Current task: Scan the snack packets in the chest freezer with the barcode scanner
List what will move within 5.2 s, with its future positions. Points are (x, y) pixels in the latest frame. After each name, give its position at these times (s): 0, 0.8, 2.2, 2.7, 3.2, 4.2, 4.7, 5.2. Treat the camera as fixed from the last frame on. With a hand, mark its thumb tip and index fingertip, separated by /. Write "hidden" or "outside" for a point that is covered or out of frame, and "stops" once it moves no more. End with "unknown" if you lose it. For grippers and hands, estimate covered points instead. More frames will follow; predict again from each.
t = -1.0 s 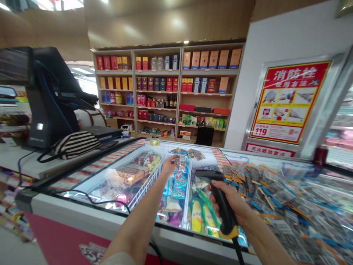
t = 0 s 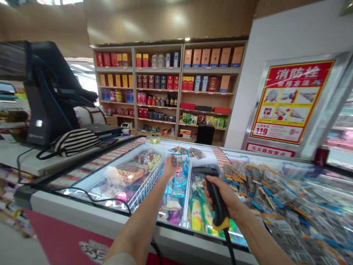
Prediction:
black and yellow barcode scanner: (215, 193) (208, 188) (290, 184) (252, 175) (244, 174) (223, 173) (211, 173) (209, 176)
blue-edged snack packet: (177, 162) (176, 161) (243, 169) hidden hidden hidden hidden hidden
left hand: (179, 168)/(174, 156) (176, 170)/(170, 154) (243, 172)/(236, 154) (201, 153)/(199, 146) (195, 157)/(192, 153) (176, 157)/(176, 153) (182, 190)/(184, 179) (168, 179)/(164, 178)
right hand: (206, 177)/(205, 185) (201, 175)/(200, 182) (280, 171)/(279, 174) (245, 166)/(244, 177) (239, 171)/(238, 182) (218, 169)/(218, 178) (207, 163)/(206, 167) (205, 165)/(204, 170)

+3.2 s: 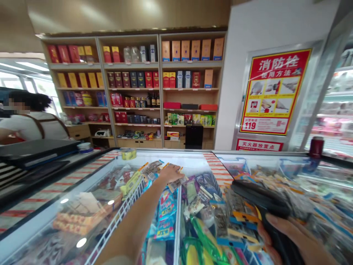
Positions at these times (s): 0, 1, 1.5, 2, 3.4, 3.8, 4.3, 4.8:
black and yellow barcode scanner: (273, 221) (236, 226) (215, 235) (212, 238) outside (265, 258) (220, 241) outside
clear dark snack packet: hidden hidden (141, 233) (139, 232) (206, 210) (204, 205) hidden hidden
left hand: (184, 175)/(180, 168) (158, 179)/(158, 171) outside/(168, 231) (139, 237)/(132, 233) (206, 203)/(202, 193) (201, 203)/(196, 191) (157, 207)/(160, 200) (153, 193)/(151, 191)
right hand: (262, 215)/(265, 238) (224, 214)/(228, 239) (204, 210)/(203, 221) (201, 213)/(200, 223) (271, 231)/(275, 250) (247, 224)/(246, 233) (207, 215)/(206, 225) (192, 233)/(190, 248)

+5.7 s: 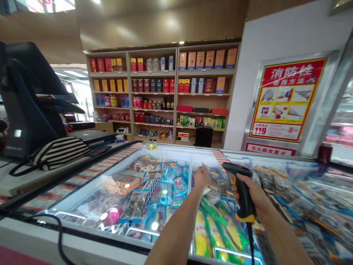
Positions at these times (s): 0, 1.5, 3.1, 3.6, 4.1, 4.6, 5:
black and yellow barcode scanner: (243, 189) (214, 190) (224, 188) (250, 189) (210, 191) (207, 190) (208, 194)
blue-edged snack packet: (169, 166) hidden (177, 167) (210, 174) hidden hidden hidden
blue-edged snack packet: (136, 205) (136, 205) (136, 205) (136, 205) (149, 189) (160, 192) (171, 183)
right hand: (235, 175)/(234, 180) (208, 177)/(209, 186) (217, 176)/(215, 181) (242, 175)/(241, 181) (203, 177)/(203, 184) (200, 178)/(200, 184) (202, 180)/(202, 187)

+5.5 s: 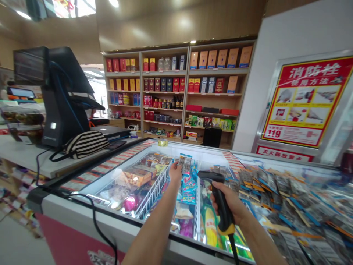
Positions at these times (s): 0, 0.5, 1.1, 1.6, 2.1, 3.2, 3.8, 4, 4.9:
black and yellow barcode scanner: (220, 197) (218, 200) (218, 199) (214, 191) (218, 193) (240, 182) (256, 183) (237, 180) (218, 190)
blue-edged snack packet: (185, 165) (186, 162) (187, 164) (183, 162) hidden (191, 162) (222, 170) hidden hidden
right hand: (212, 183)/(211, 190) (210, 183)/(208, 191) (210, 183)/(208, 191) (207, 178)/(205, 184) (210, 178)/(209, 185) (233, 170)/(231, 173) (248, 170)/(248, 175) (232, 168)/(230, 172) (212, 176)/(210, 183)

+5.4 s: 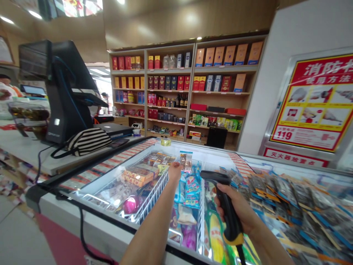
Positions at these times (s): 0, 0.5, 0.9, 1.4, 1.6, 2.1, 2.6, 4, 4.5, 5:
black and yellow barcode scanner: (225, 202) (224, 202) (228, 199) (226, 200) (225, 201) (225, 201) (276, 197) (227, 193) (218, 198) (225, 193)
blue-edged snack packet: (186, 162) (187, 162) (183, 161) (183, 160) (185, 161) (187, 161) (221, 166) hidden hidden hidden
left hand: (181, 166)/(180, 165) (182, 164)/(182, 163) (179, 164)/(179, 161) (179, 163)/(181, 164) (181, 163)/(181, 164) (182, 162)/(183, 163) (215, 166)/(218, 170) (188, 178)/(185, 174) (183, 162)/(185, 163) (185, 168)/(193, 167)
right hand: (217, 185)/(215, 192) (215, 184)/(213, 191) (219, 183)/(218, 190) (219, 183)/(216, 190) (217, 182)/(215, 190) (218, 182)/(214, 190) (267, 181)/(265, 185) (219, 179)/(219, 186) (211, 181)/(209, 189) (219, 179)/(217, 186)

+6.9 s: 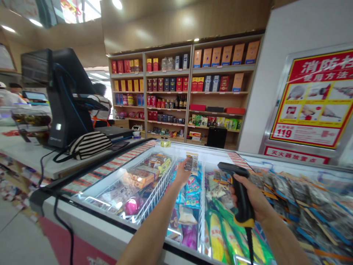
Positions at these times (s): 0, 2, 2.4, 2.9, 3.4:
black and yellow barcode scanner: (240, 191) (228, 195) (227, 190) (224, 195) (222, 203)
orange-edged snack packet: hidden (185, 168) (185, 180) (184, 181) hidden
left hand: (192, 174)/(193, 160) (183, 172)/(183, 169) (181, 175)/(184, 168) (183, 188)/(178, 180) unknown
right hand: (233, 176)/(233, 183) (221, 180)/(220, 186) (219, 176)/(219, 184) (216, 181)/(216, 188) (212, 186)/(211, 193)

